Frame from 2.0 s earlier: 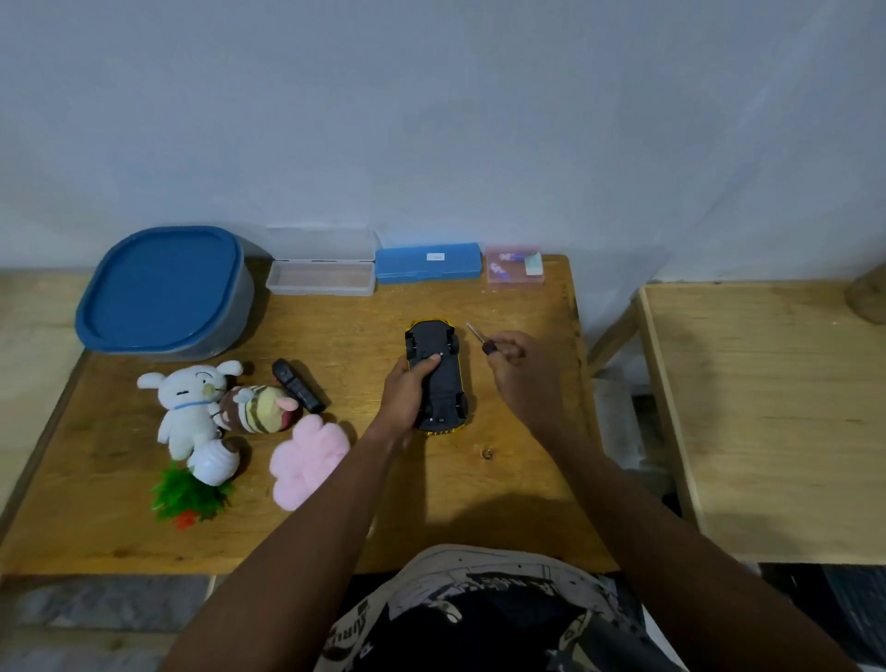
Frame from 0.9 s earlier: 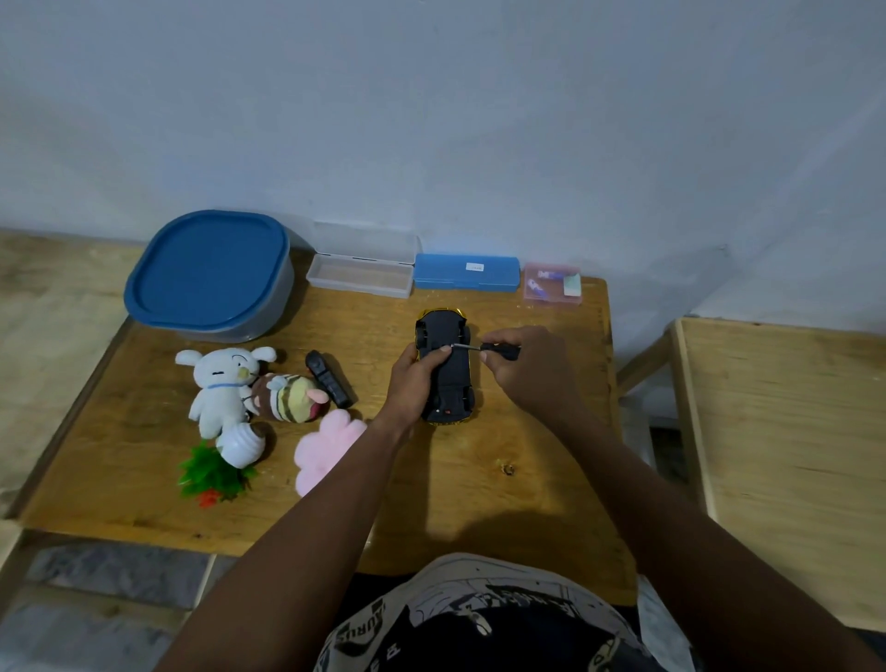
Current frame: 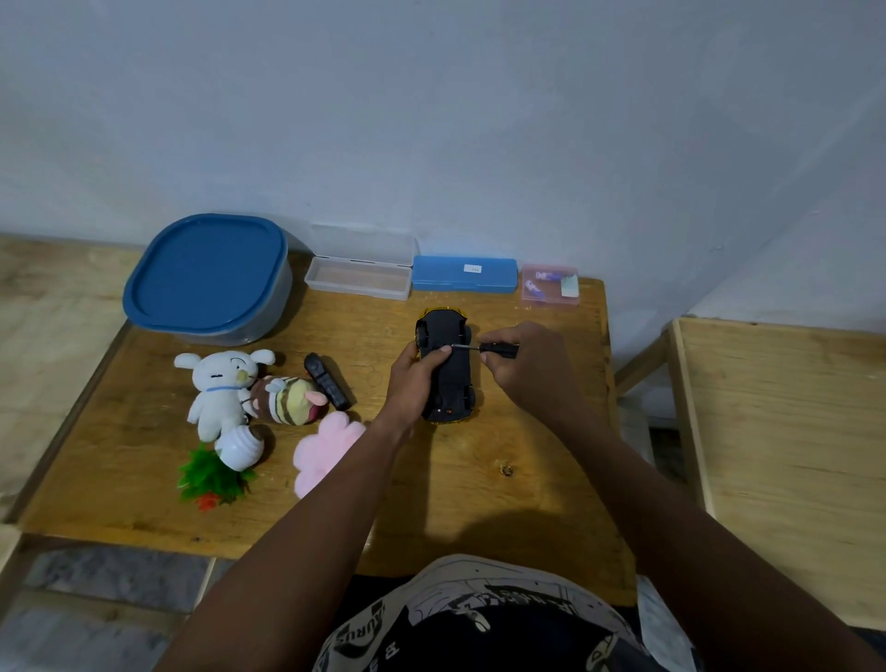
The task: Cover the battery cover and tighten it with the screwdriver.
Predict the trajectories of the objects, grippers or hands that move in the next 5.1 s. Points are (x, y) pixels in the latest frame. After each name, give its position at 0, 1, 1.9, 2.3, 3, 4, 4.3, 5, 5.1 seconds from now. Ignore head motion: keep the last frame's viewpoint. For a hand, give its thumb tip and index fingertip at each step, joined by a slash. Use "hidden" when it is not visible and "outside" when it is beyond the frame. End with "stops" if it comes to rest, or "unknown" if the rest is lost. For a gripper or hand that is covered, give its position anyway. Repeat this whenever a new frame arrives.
gold toy car: (446, 366) (453, 366) (451, 361) (450, 352) (454, 350) (454, 352) (450, 348) stops
small black screwdriver: (487, 348) (483, 348) (480, 343) (485, 332) stops
left hand: (448, 349)/(447, 340) (449, 353)/(449, 340) (448, 345)/(446, 333) (448, 336)/(445, 324) (451, 331)/(449, 317) (450, 335)/(451, 321) (446, 331)/(447, 319) stops
right hand: (485, 351)/(480, 335) (482, 339)/(494, 357) (477, 345)/(492, 341) (487, 324)/(503, 335) (491, 319)/(508, 324) (483, 315)/(502, 332) (500, 330)/(492, 322) (490, 341)/(484, 324) (489, 330)/(485, 321)

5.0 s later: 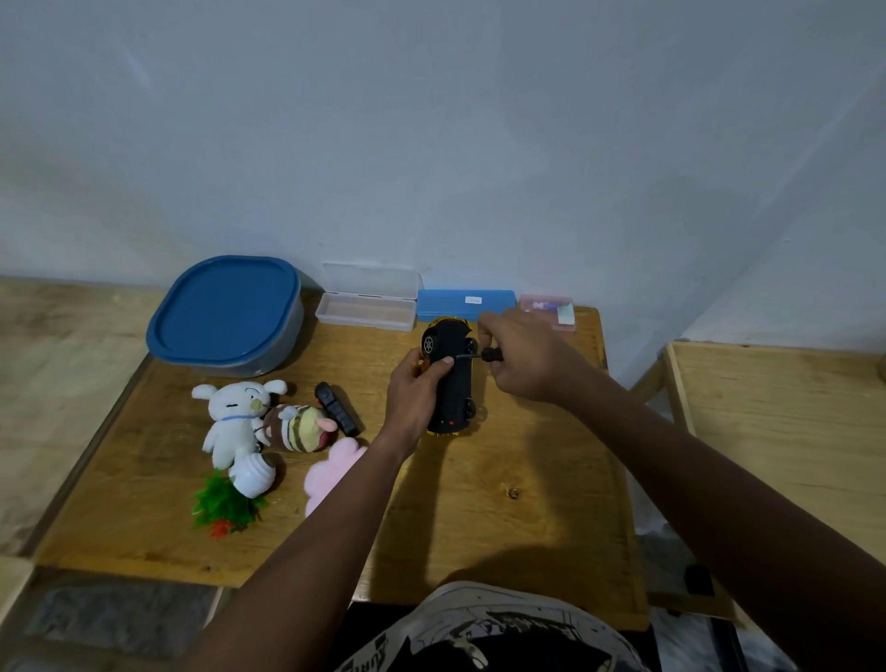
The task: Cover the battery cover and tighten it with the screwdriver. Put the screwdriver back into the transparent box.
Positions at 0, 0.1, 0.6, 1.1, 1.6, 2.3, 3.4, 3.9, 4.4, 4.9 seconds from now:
gold toy car: (451, 376) (449, 374) (445, 374) (442, 374) (441, 372) (441, 371) (452, 367) (455, 384) (464, 382) (447, 394)
small black screwdriver: (485, 355) (484, 353) (477, 354) (474, 353) (479, 355) (473, 359) (478, 353) (494, 377) (505, 380) (454, 337)
left hand: (448, 358)/(447, 346) (444, 356)/(443, 345) (442, 355)/(442, 340) (439, 354)/(438, 341) (437, 352)/(436, 339) (441, 355)/(440, 344) (431, 357)/(450, 354) (469, 373)/(436, 358) (488, 393)/(440, 361) (407, 345)/(380, 320)
right hand: (491, 363)/(485, 347) (489, 353)/(486, 345) (477, 345)/(493, 368) (474, 350)/(489, 349) (485, 362)/(478, 346) (474, 354)/(496, 377) (475, 363)/(478, 359) (493, 388)/(489, 388) (505, 392)/(501, 385) (463, 349)/(456, 338)

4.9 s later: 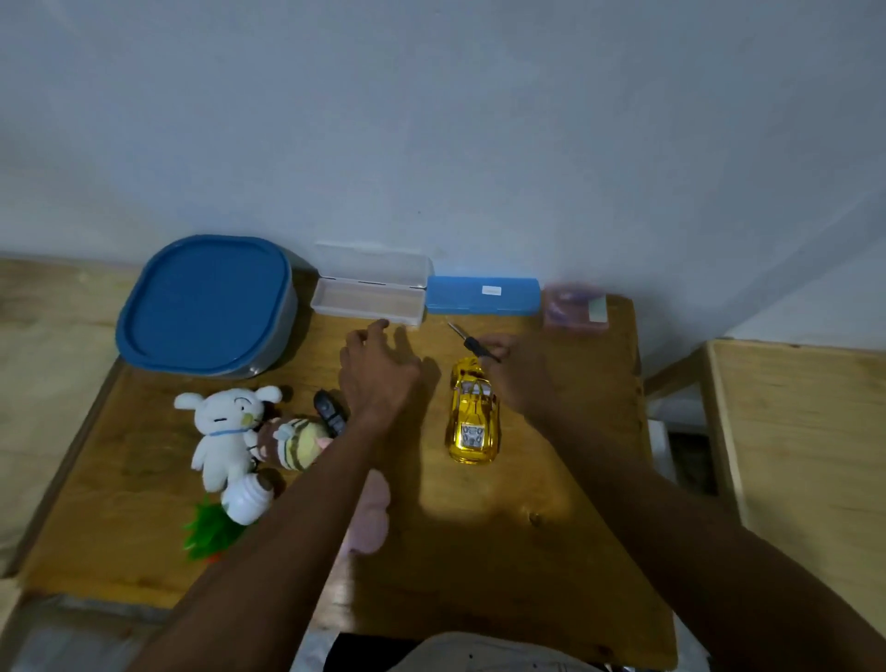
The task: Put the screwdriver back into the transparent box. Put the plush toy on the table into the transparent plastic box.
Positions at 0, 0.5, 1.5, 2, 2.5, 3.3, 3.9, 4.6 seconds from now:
small black screwdriver: (471, 344) (381, 298) (384, 298) hidden hidden hidden hidden hidden
left hand: (417, 352)/(384, 320) (364, 321)/(317, 249) (349, 311)/(329, 273) (345, 300)/(334, 282) (348, 300)/(332, 282) (299, 318)/(294, 316) (132, 308)/(120, 309) (131, 308)/(118, 313)
right hand: (481, 359)/(473, 344) (393, 300)/(391, 291) (410, 296)/(412, 284) (413, 302)/(411, 303) (416, 300)/(415, 303) (358, 340)/(368, 322) (250, 324)/(274, 329) (252, 320)/(288, 312)

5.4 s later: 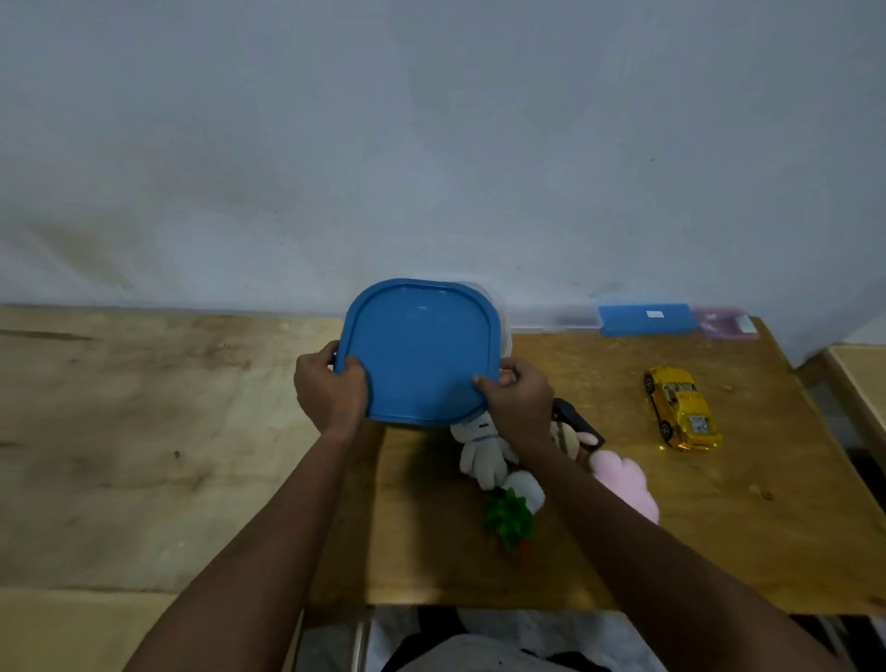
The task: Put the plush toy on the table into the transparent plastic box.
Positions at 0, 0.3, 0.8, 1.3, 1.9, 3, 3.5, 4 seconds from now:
blue plastic lid: (418, 352) (376, 432) (369, 497) (376, 493) (386, 489) stops
white plush dog: (483, 443) (483, 443) (483, 443) (483, 443) (490, 435) (445, 340) (422, 322) (420, 326)
small black gadget: (576, 423) (576, 423) (576, 423) (576, 423) (562, 413) (523, 315) (473, 306) (466, 315)
left hand: (349, 360)/(339, 343) (294, 453)/(281, 436) (302, 533)/(288, 523) (362, 487)/(341, 451) (505, 440)/(464, 398) (469, 353)/(418, 299) (430, 327)/(410, 295) (425, 334)/(411, 299)
right hand: (478, 376)/(494, 368) (448, 472)/(455, 446) (428, 552)/(433, 553) (435, 500)/(443, 472) (569, 416)/(577, 402) (541, 316)/(538, 307) (476, 295)/(485, 303) (474, 304)/(478, 318)

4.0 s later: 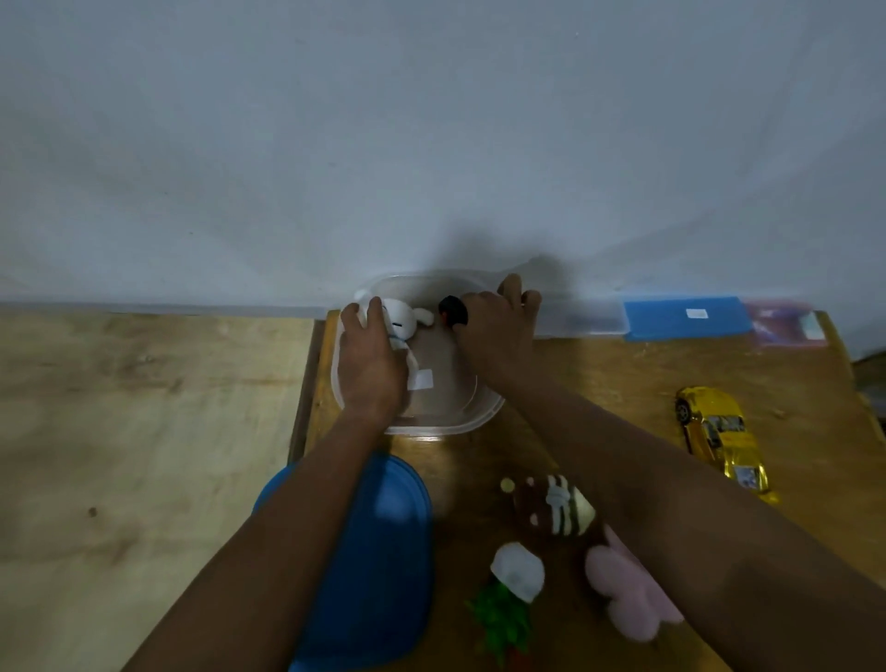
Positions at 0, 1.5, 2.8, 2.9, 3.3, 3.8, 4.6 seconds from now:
brown striped plush bee: (552, 506) (557, 505) (547, 362) (520, 319) (441, 294) (432, 336) (440, 353)
pink plush flower: (631, 585) (620, 599) (574, 448) (538, 415) (456, 377) (464, 392) (472, 388)
artificial plant in white pot: (508, 599) (506, 576) (427, 414) (413, 385) (404, 371) (414, 395) (403, 398)
left hand: (399, 354)/(379, 307) (544, 592)/(502, 550) (458, 422)/(418, 381) (445, 400)/(409, 350) (409, 392)/(410, 346) (427, 401)/(436, 371) (330, 539)/(272, 521)
right hand: (463, 314)/(469, 331) (575, 532)/(581, 486) (538, 358)/(551, 333) (508, 317)/(533, 282) (433, 304)/(455, 267) (446, 347)/(448, 323) (432, 539)/(440, 516)

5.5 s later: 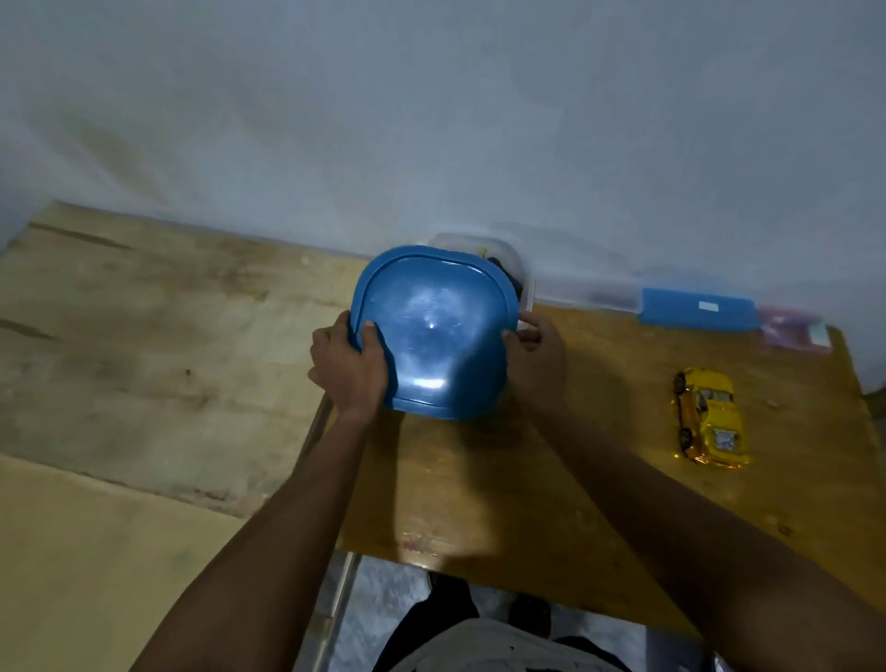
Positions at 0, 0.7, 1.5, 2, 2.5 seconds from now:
blue plastic lid: (435, 333) (463, 288) stops
left hand: (362, 323)/(346, 313) (399, 270)/(392, 267) (395, 275)/(405, 269) (409, 243)/(408, 260) (408, 243)/(405, 260)
right hand: (507, 332)/(516, 315) (534, 276)/(536, 270) (534, 280)/(530, 278) (534, 263)/(535, 285) (533, 261)/(534, 285)

